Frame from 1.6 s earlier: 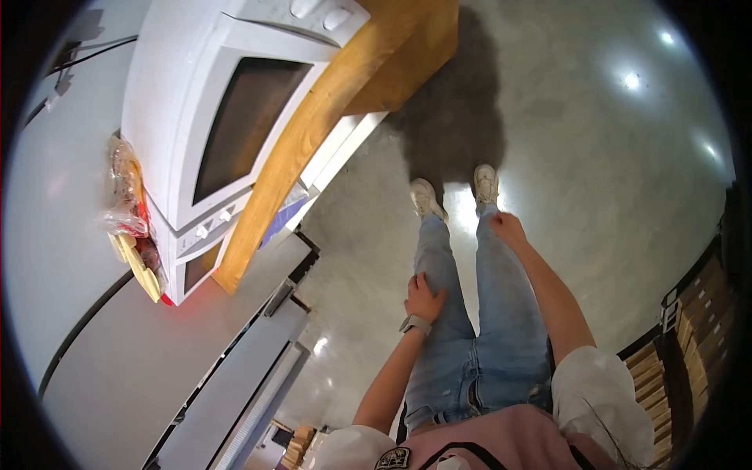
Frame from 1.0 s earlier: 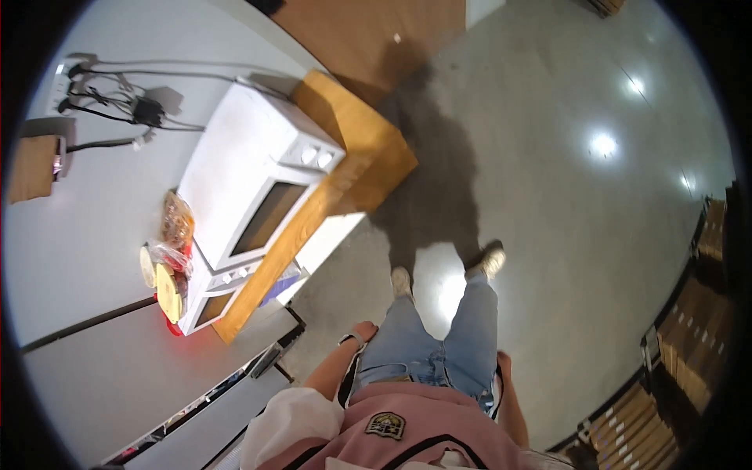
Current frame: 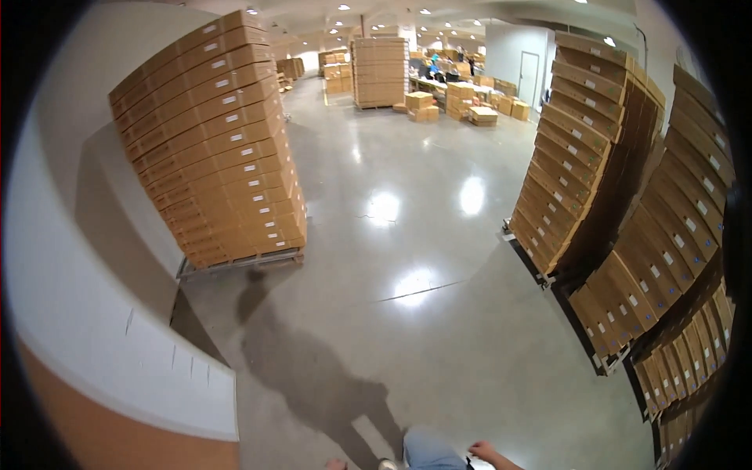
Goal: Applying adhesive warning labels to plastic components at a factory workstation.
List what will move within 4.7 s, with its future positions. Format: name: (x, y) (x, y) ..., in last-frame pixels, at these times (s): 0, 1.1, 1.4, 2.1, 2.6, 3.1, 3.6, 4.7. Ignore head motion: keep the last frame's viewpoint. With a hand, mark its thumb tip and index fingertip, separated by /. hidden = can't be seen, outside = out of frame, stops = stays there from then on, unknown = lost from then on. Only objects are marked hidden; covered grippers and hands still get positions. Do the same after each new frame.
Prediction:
left hand: (353, 446)/(353, 451) (346, 205)/(346, 208) (339, 173)/(339, 175) (322, 134)/(321, 137) (313, 126)/(313, 126) (308, 115)/(309, 116) (306, 109)/(306, 110) (298, 99)/(298, 101)
right hand: (467, 449)/(468, 451) (404, 212)/(406, 215) (394, 184)/(397, 186) (355, 139)/(357, 141) (340, 115)/(341, 117) (333, 116)/(334, 118) (330, 108)/(330, 109) (315, 97)/(316, 98)

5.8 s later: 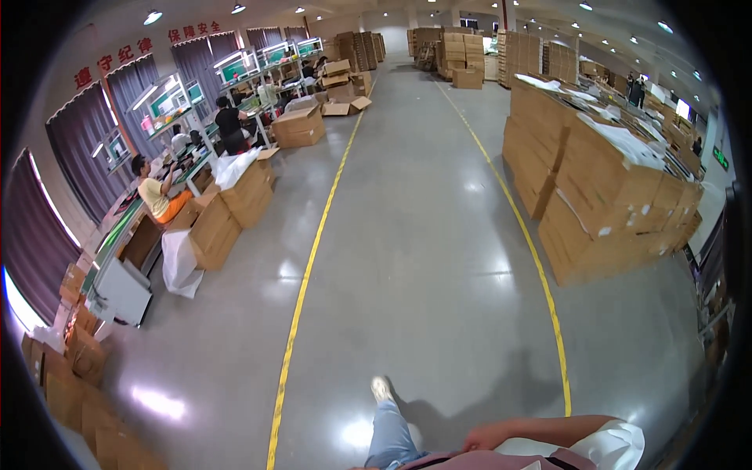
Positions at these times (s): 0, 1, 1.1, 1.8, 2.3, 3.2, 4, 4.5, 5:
left hand: outside (337, 163)/(333, 166) (338, 159)/(335, 162) (357, 107)/(357, 111) (363, 95)/(362, 98) (361, 96)/(362, 97) (374, 82)/(375, 82) (377, 79)/(378, 80) (375, 70)/(376, 70)
right hand: (462, 457)/(464, 454) (366, 155)/(368, 161) (368, 154)/(368, 160) (363, 110)/(364, 113) (365, 97)/(365, 97) (377, 77)/(378, 77) (400, 86)/(401, 86) (394, 70)/(394, 70) (398, 78)/(398, 79)

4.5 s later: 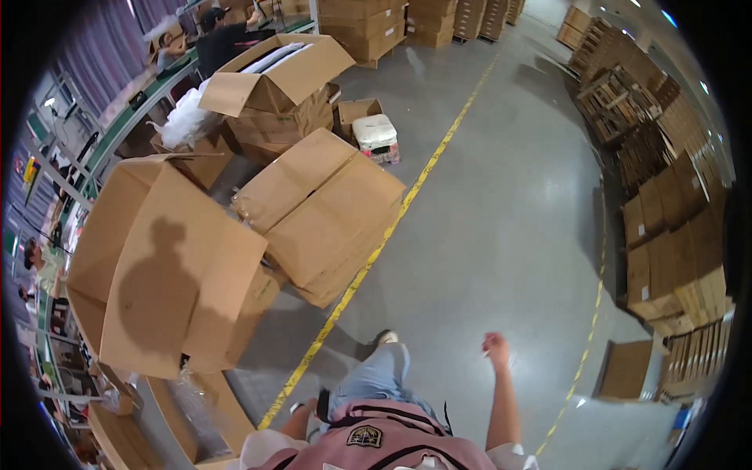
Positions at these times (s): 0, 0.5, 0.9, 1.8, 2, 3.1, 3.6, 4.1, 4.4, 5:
left hand: (330, 387)/(328, 391) (406, 207)/(409, 212) (387, 239)/(390, 244) (338, 155)/(326, 183) (340, 154)/(331, 186) (222, 164)/(221, 167) (169, 182)/(168, 183) (156, 197)/(158, 198) (137, 191)/(139, 192) (123, 181)/(124, 183)
right hand: (486, 342)/(484, 339) (488, 297)/(488, 300) (506, 138)/(504, 140) (267, 88)/(252, 83) (271, 94)/(258, 91) (249, 116)/(252, 118) (162, 143)/(163, 145) (173, 161)/(177, 161) (144, 167)/(147, 167) (115, 136)/(117, 131)

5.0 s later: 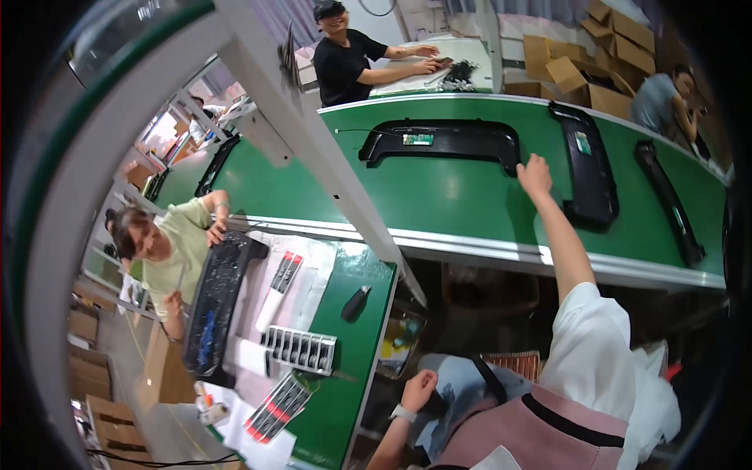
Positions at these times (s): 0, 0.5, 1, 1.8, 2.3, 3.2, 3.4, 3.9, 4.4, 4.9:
black plastic housing with circuit board and wire: (442, 140) (450, 123) (535, 146) (560, 241) (481, 378) (477, 377) (485, 385) (469, 406) (451, 420) (451, 420)
black plastic housing with circuit board: (670, 202) (670, 202) (670, 202) (670, 202) (670, 202) (649, 181) (659, 160) hidden hidden hidden
sheet of red and black warning labels: (278, 408) (278, 408) (278, 408) (278, 408) (278, 408) (278, 408) (278, 408) (278, 408) (275, 407) (288, 450)
left hand: (436, 377)/(436, 376) (458, 363)/(460, 361) (458, 368)/(459, 366) (439, 376)/(385, 377) (443, 453)/(434, 439) (441, 438)/(439, 434) (438, 418)/(436, 412) (435, 426)/(429, 422) (391, 462)/(387, 462) (297, 411)/(282, 404)
right hand: (521, 164)/(534, 158) (510, 127)/(509, 130) (609, 167)/(624, 149) (654, 209)/(654, 197) (516, 301)/(509, 287) (634, 199)/(638, 191) (664, 196)/(667, 189) (442, 262)/(429, 257) (295, 377)/(289, 369) (296, 396)/(291, 396)

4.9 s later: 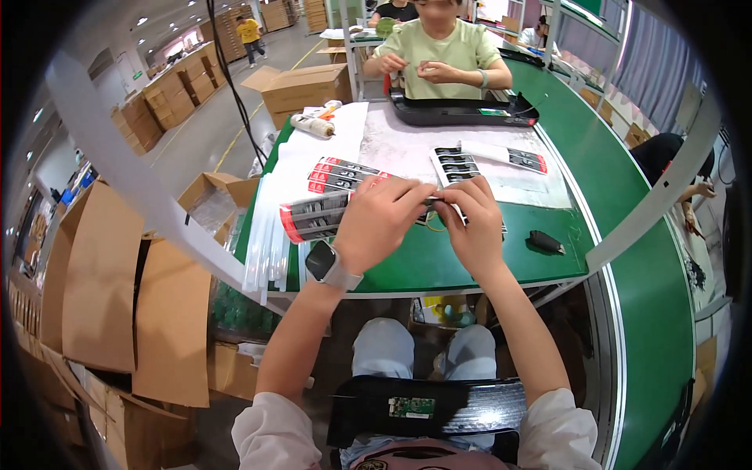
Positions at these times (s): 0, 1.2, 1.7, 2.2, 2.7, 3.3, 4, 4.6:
black plastic housing with circuit board and wire: (429, 409) (429, 409) (427, 411) (435, 396) (429, 387) (415, 389) (412, 390) (423, 391)
sheet of red and black warning labels: (341, 214) (355, 215) (355, 222) stops
single red and black warning label: hidden (459, 355) (453, 382) (446, 411) (407, 396) (398, 400) stops
left hand: (421, 209)/(430, 185) (411, 196)/(402, 183) (382, 393)/(380, 385) (390, 399)/(397, 380) (379, 395)/(367, 391) (368, 397)/(355, 397) (364, 396)/(345, 396) (365, 393)/(344, 394)
right hand: (440, 203)/(442, 195) (489, 367)/(494, 360) (514, 384)/(517, 380) (480, 393)/(480, 390) (442, 398)/(446, 396) (433, 400)/(440, 402) stops

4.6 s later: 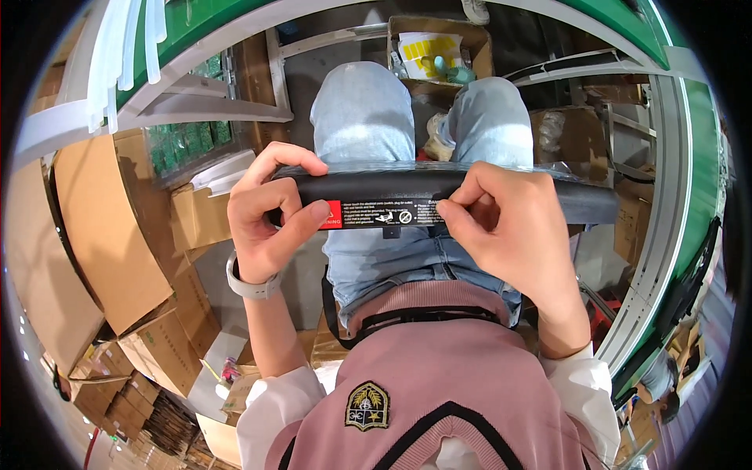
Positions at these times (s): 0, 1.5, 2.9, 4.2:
black plastic housing with circuit board and wire: (435, 192) (720, 205) hidden hidden
black plastic housing with circuit board: (679, 308) (679, 308) hidden (467, 185)
black plastic housing with circuit board: hidden (682, 306) (682, 306) (698, 285)
left hand: (322, 210)/(285, 224) (378, 137)/(375, 155) (389, 138)/(381, 144) (293, 164)/(292, 144)
right hand: (449, 203)/(470, 208) (706, 258)/(705, 256) (684, 319)/(687, 313) (659, 293)/(666, 301)

